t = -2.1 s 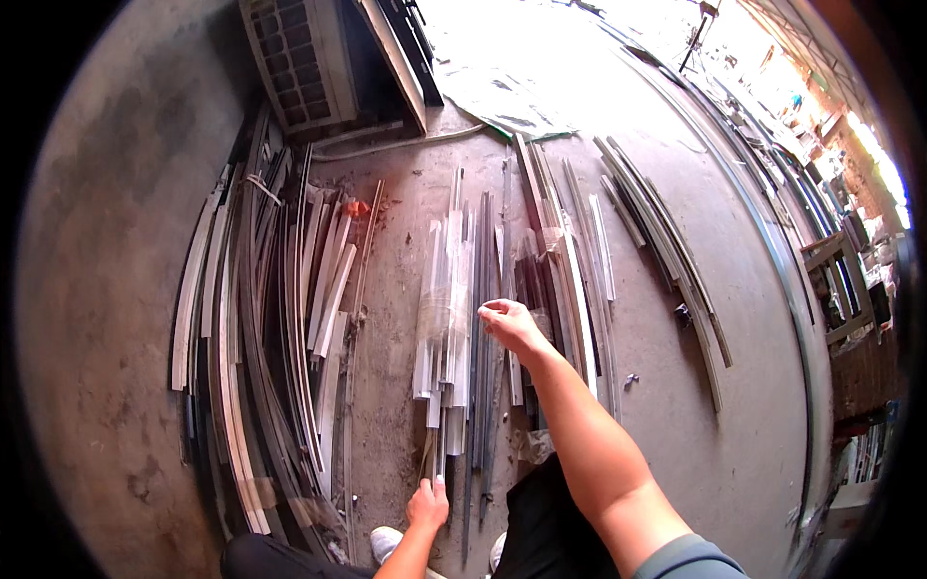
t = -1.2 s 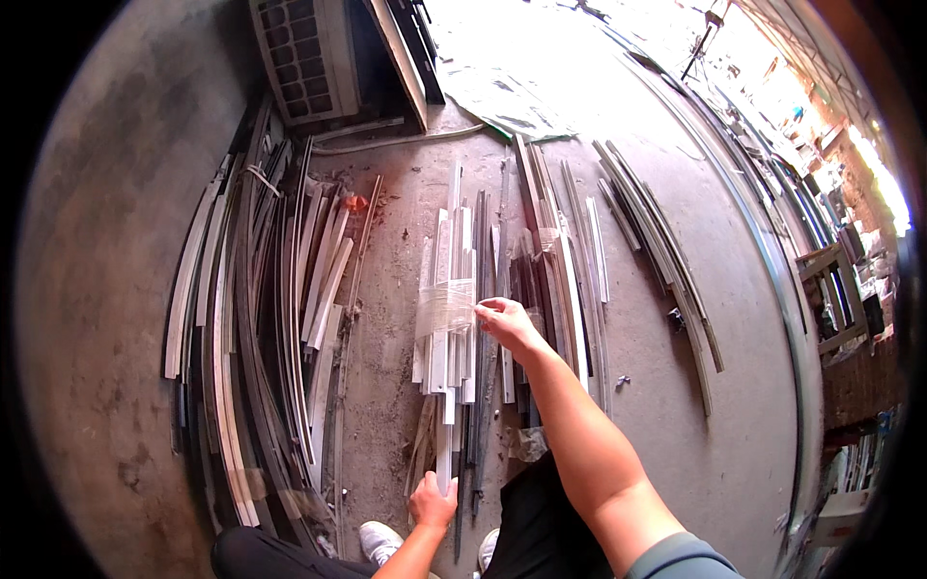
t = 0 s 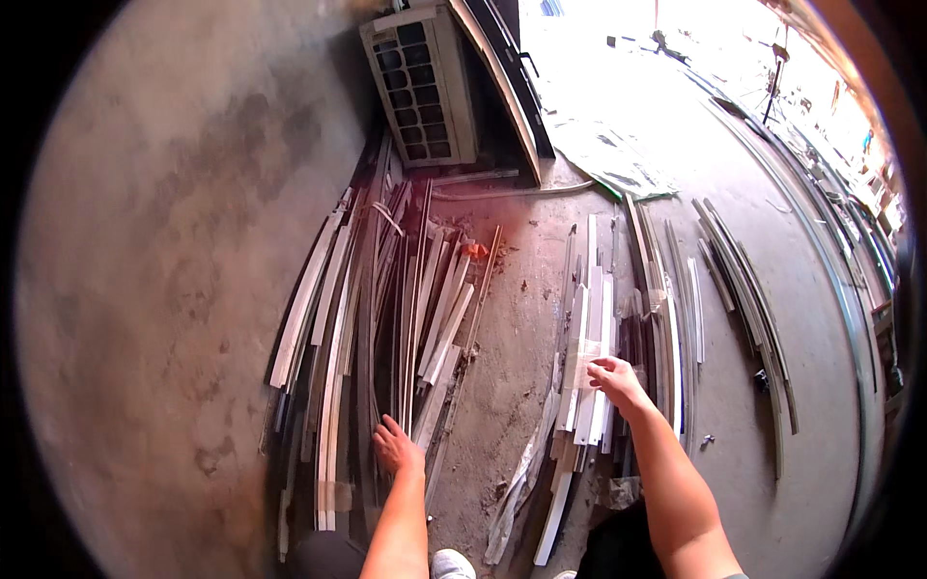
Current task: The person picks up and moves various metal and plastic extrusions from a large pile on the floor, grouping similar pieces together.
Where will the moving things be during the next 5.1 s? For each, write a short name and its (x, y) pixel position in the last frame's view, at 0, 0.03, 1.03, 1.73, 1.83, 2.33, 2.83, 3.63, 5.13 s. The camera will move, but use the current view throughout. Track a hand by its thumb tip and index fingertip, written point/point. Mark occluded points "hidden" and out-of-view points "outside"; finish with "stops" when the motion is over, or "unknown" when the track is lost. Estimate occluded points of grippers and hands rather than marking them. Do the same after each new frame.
blue-gray metal channel: (408, 333) (408, 333) (490, 340) (527, 398) (527, 399) (537, 393) (536, 393) (536, 393) (532, 382)
left hand: (405, 442)/(385, 419) (402, 442)/(382, 418) (478, 440)/(463, 430) (509, 446)/(528, 452) (509, 448)/(524, 453) (526, 459)/(520, 457) (522, 462)/(517, 454) (515, 459)/(513, 459) (518, 463)/(500, 453)

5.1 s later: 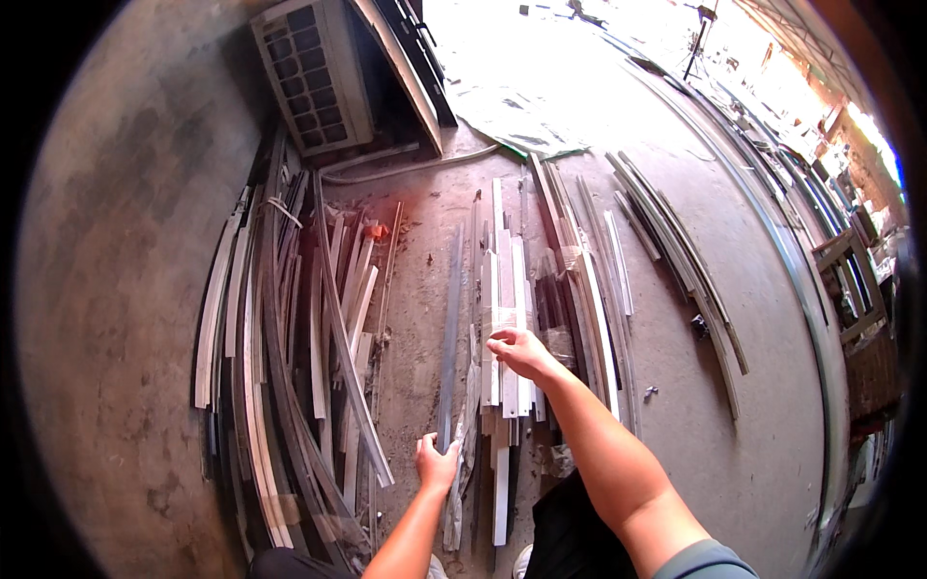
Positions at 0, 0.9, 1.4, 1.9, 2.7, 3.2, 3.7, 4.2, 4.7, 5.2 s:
thin black strip: hidden (472, 376) (611, 268) (693, 223) (627, 281) stops
long silver extrusion: (339, 333) (339, 333) (339, 333) (339, 333) (343, 313) (436, 328) (447, 330) (453, 332) (455, 333) (452, 348)
narrow gray strip: hidden hidden hidden hidden hidden (410, 307) (430, 368) (437, 353) stops
left hand: (456, 443)/(435, 435) (461, 403)/(465, 419) (458, 439)/(442, 429) (409, 433)/(391, 419) (400, 419)/(401, 434) (430, 431)/(441, 437) (435, 469)/(431, 470) (449, 469)/(444, 467) (445, 446)/(444, 445) (452, 432)/(456, 424)
right hand: (486, 342)/(487, 342) (470, 372)/(474, 377) (608, 294)/(611, 292) (725, 262)/(737, 256) (446, 407)/(449, 398) (433, 401)/(441, 410) (452, 370)/(455, 388) (462, 370)/(450, 390) (454, 384)/(451, 402) (444, 415)/(465, 412)

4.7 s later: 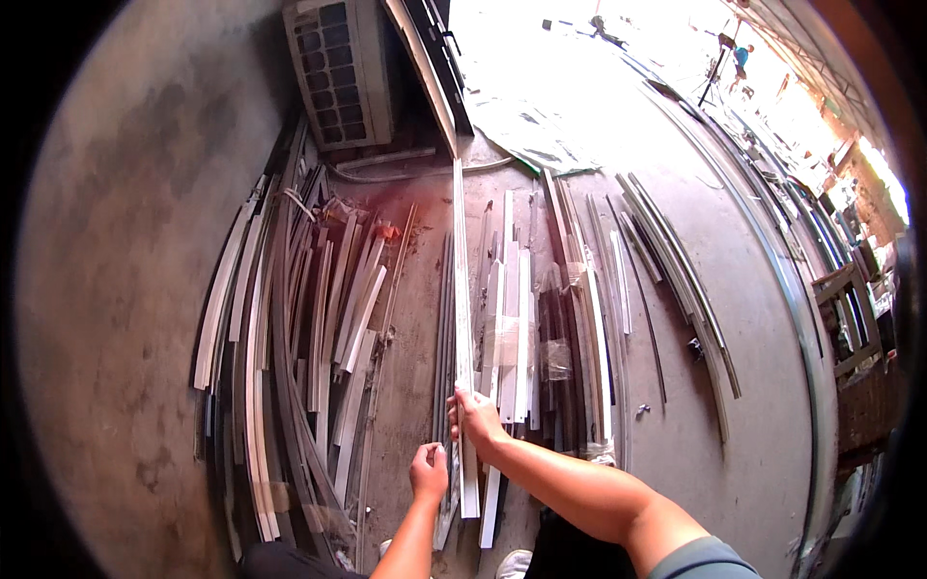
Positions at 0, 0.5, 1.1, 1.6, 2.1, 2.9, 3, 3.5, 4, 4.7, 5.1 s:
long silver extrusion: (463, 336) (457, 351) (467, 364) stops
short shiny silver channel: hidden hidden (355, 393) (374, 403) (388, 401) (629, 298) (690, 286) (689, 294) stops
flat white extrusion: hidden hidden (393, 388) (393, 388) (393, 388) (393, 388) (393, 388) (393, 388) (399, 384) (483, 349) (517, 340)
left hand: (440, 447)/(439, 446) (448, 433)/(452, 426) (370, 433)/(354, 423) (384, 435)/(366, 432) (406, 421)/(387, 419) (387, 424)/(367, 411) (380, 436)/(358, 424) (393, 442)/(372, 436) (401, 437)/(391, 438) (440, 384)/(437, 376) (377, 434)/(358, 432)
right hand: (456, 385)/(451, 403) (443, 415)/(463, 414) (434, 409)/(441, 400) (431, 419)/(439, 410) (424, 430)/(436, 420) (615, 322)/(618, 323) (667, 294)/(688, 288) (476, 384)/(481, 371) (458, 393)/(468, 382) (478, 378)/(488, 371) (505, 384)/(526, 360)

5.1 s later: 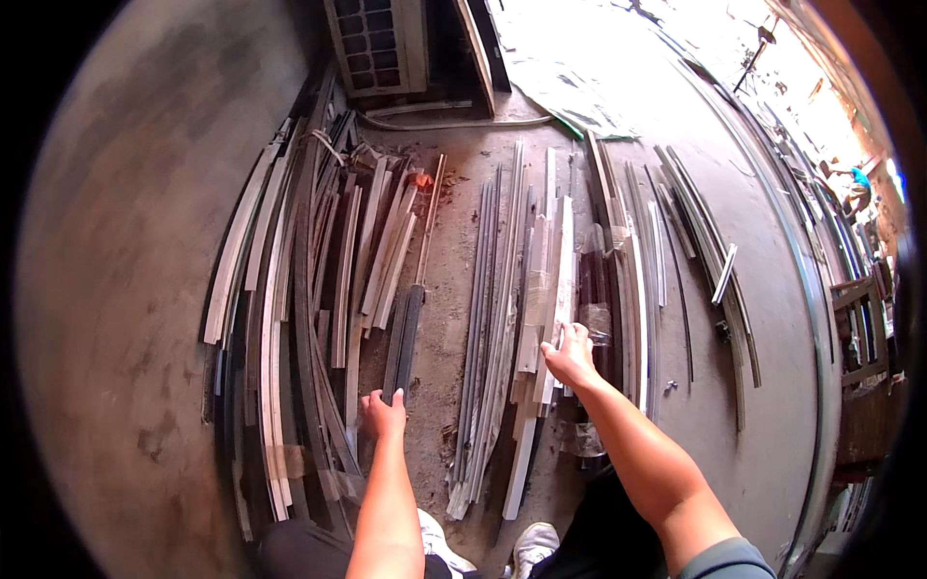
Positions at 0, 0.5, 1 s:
dark gray wide extrusion: (398, 369) (402, 370) (478, 323)
left hand: (400, 394)/(379, 391) (409, 401)/(384, 390) (441, 305)/(454, 307)
right hand: (542, 346)/(565, 323) (525, 345)/(544, 321) (458, 363)/(459, 357)

